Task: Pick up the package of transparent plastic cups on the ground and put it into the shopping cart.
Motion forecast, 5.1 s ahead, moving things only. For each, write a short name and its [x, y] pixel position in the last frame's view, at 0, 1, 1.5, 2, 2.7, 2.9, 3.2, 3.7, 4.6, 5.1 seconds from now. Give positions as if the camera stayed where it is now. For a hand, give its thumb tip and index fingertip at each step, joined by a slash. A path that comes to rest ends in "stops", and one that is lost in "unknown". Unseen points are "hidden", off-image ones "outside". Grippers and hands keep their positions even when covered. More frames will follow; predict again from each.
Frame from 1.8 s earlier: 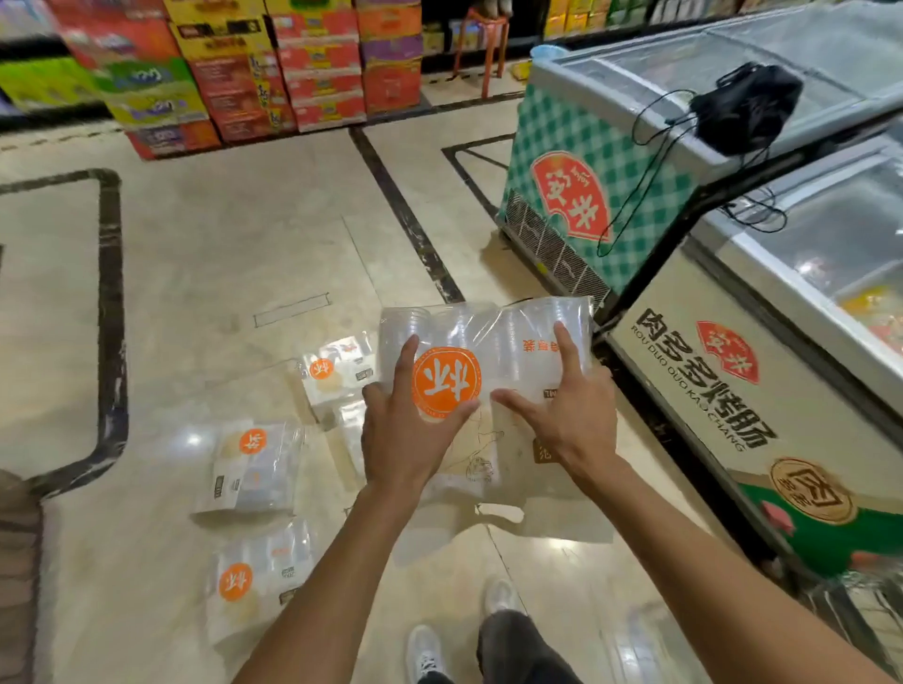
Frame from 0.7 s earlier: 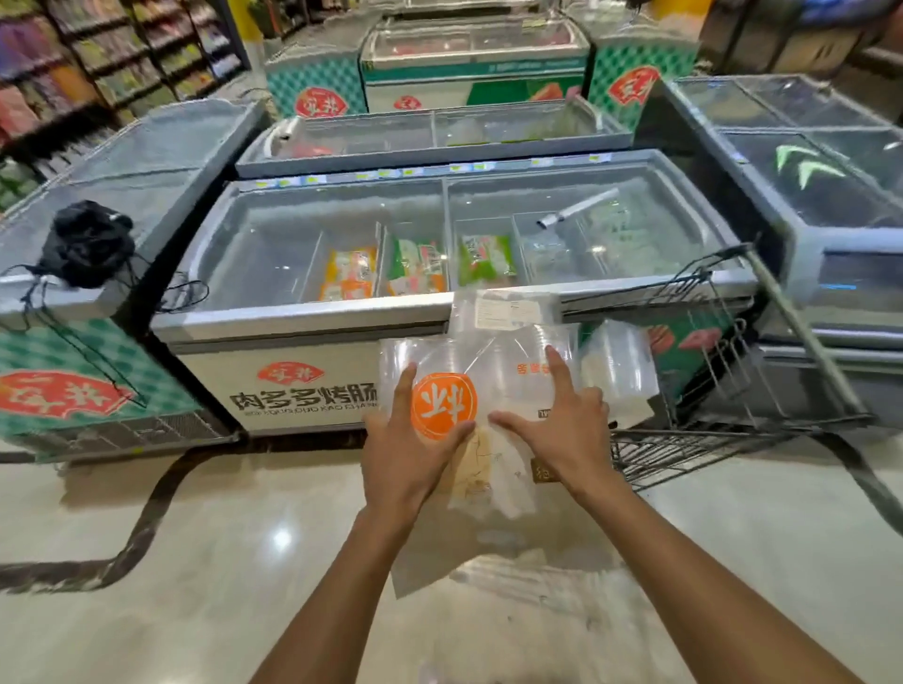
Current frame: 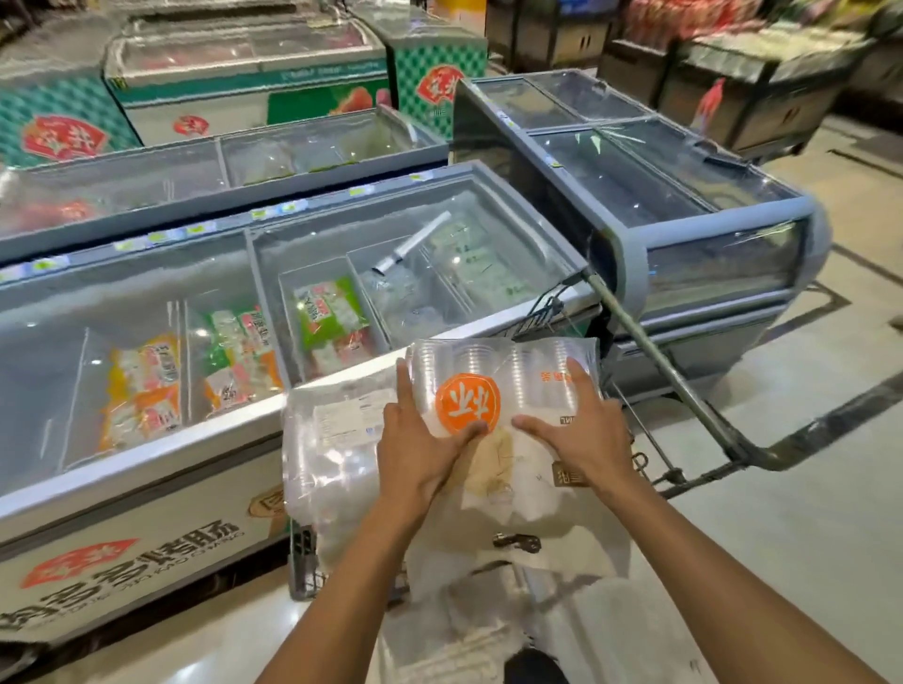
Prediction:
clear pack of plastic cups: [505, 451] [509, 368] [533, 368] [544, 374] [540, 379] [540, 379] [540, 379] hidden hidden hidden
left hand: [489, 421]/[399, 358] [511, 300]/[476, 292] [528, 322]/[517, 302] [547, 325]/[543, 307] [458, 363]/[422, 349] [391, 425]/[346, 414] [222, 610]/[145, 613] outside unknown
right hand: [512, 412]/[573, 359] [529, 296]/[523, 293] [529, 316]/[544, 283] [553, 319]/[567, 298] [489, 321]/[498, 302] [423, 378]/[432, 354] [236, 558]/[253, 502] outside unknown

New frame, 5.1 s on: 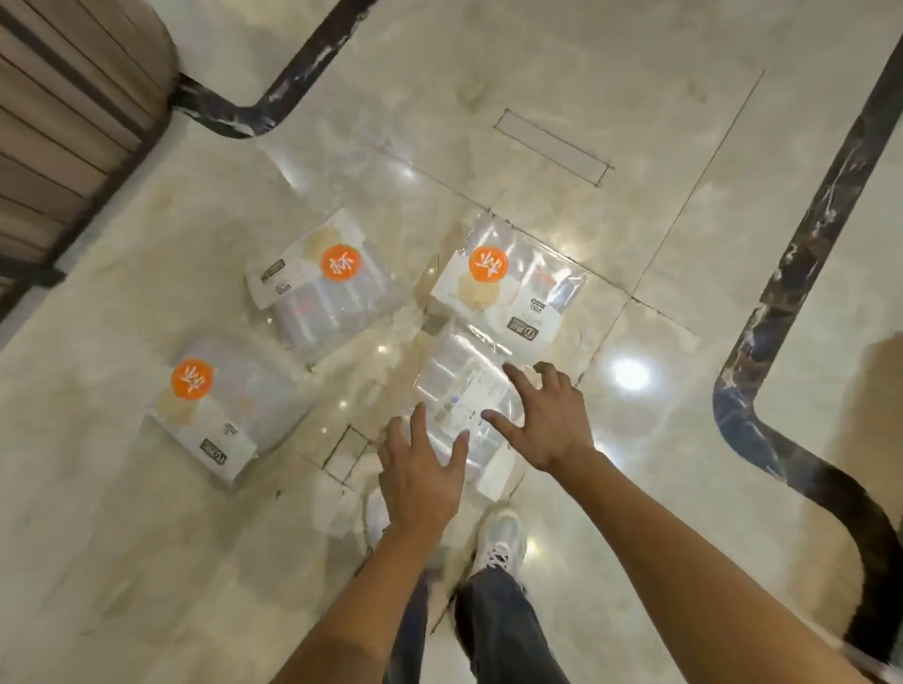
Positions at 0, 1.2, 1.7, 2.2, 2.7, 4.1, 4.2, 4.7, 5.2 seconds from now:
clear pack of plastic cups: [466, 402] [457, 418] [566, 388] hidden hidden hidden hidden hidden hidden
left hand: [467, 433]/[424, 406] [453, 417]/[416, 373] [566, 374]/[518, 275] unknown
right hand: [483, 408]/[507, 369] [462, 400]/[503, 361] [595, 354]/[704, 306] unknown

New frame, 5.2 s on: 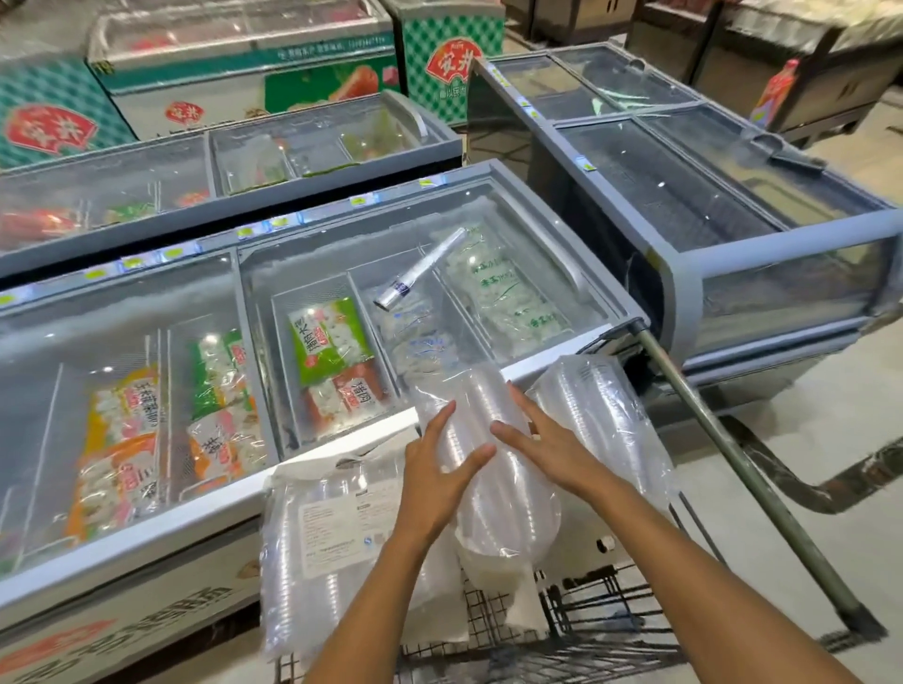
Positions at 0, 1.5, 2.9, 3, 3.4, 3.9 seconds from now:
clear pack of plastic cups: [494, 472] [474, 489] hidden hidden hidden hidden
left hand: [492, 441]/[454, 397] [453, 458]/[435, 430] unknown
right hand: [493, 420]/[507, 380] [490, 459]/[505, 426] unknown

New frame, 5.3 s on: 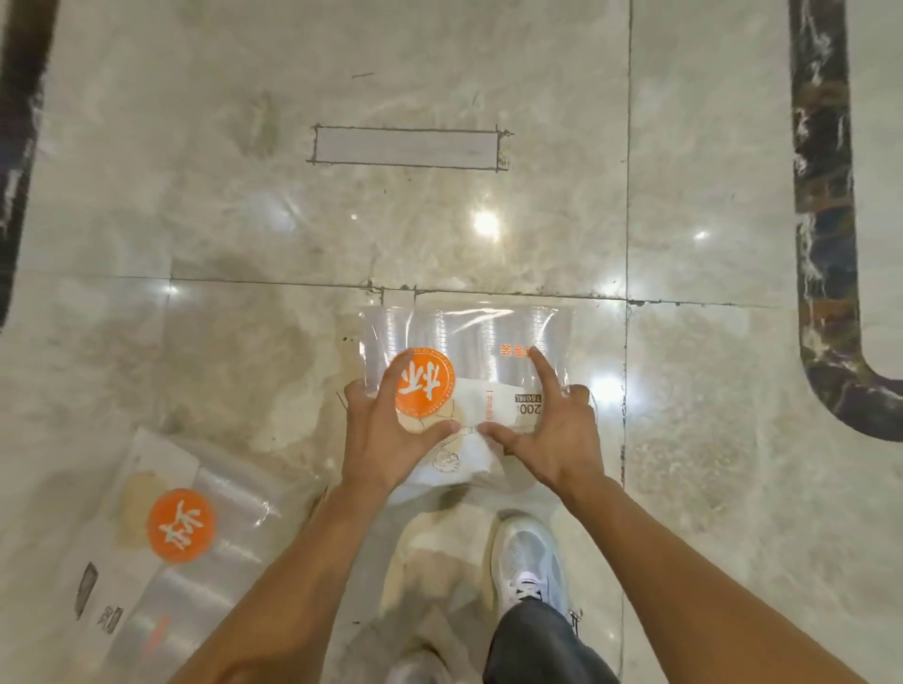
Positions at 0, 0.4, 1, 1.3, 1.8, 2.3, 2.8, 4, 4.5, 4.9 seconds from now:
clear pack of plastic cups: [468, 388] [707, 459] hidden hidden hidden hidden hidden hidden hidden hidden
left hand: [462, 430]/[409, 350] [752, 539]/[531, 292] unknown
right hand: [478, 423]/[536, 344] [782, 491]/outside unknown

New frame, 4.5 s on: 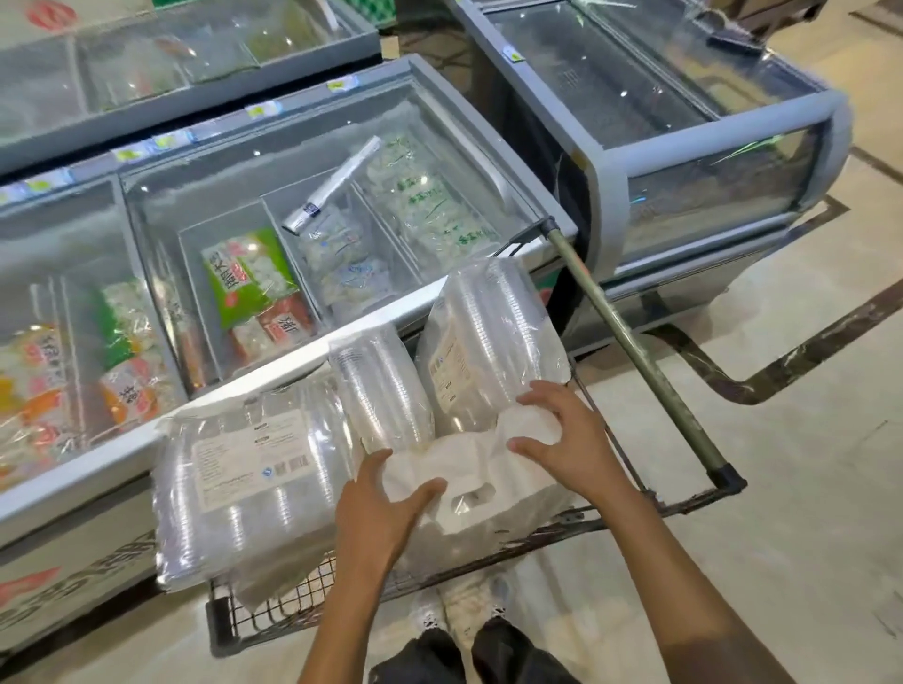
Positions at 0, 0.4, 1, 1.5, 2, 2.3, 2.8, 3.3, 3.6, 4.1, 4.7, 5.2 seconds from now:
clear pack of plastic cups: [473, 487] [452, 509] [458, 517] [462, 518] [422, 580] stops
left hand: [444, 474]/[392, 443] [429, 502]/[388, 485] [444, 525]/[398, 492] [433, 529]/[385, 493] [394, 563]/[328, 531] outside outside unknown
right hand: [507, 444]/[518, 396] [482, 485]/[490, 457] [487, 507]/[517, 457] [493, 506]/[531, 460] [451, 517]/[478, 473] [313, 620]/[330, 523] outside unknown

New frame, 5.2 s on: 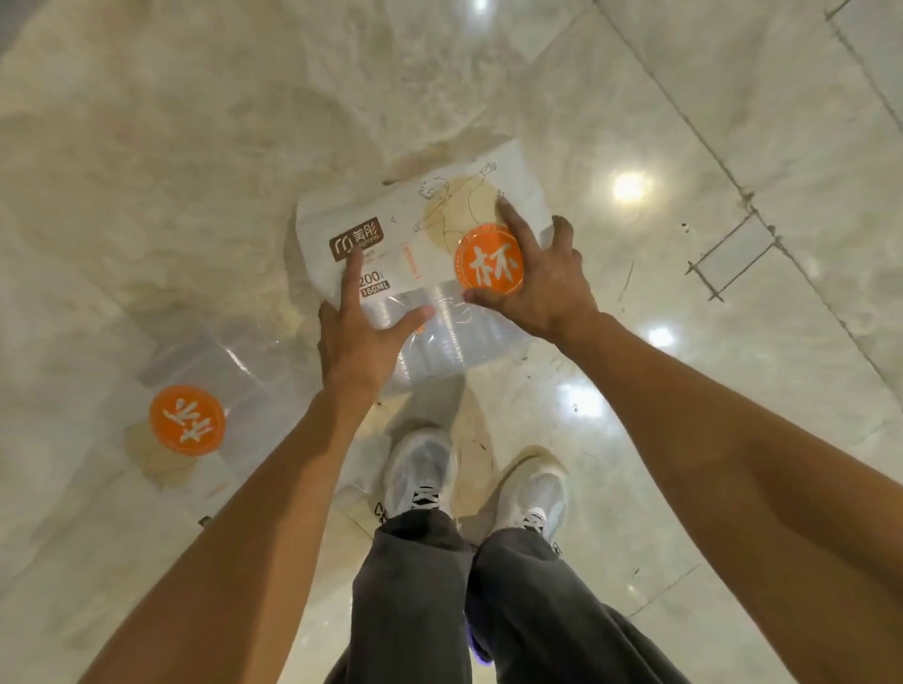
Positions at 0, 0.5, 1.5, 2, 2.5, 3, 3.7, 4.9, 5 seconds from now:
clear pack of plastic cups: [426, 268] [514, 267] hidden hidden hidden hidden hidden hidden hidden
left hand: [429, 306]/[354, 251] [534, 316]/[430, 218] unknown
right hand: [462, 295]/[504, 201] [542, 311]/[646, 192] unknown

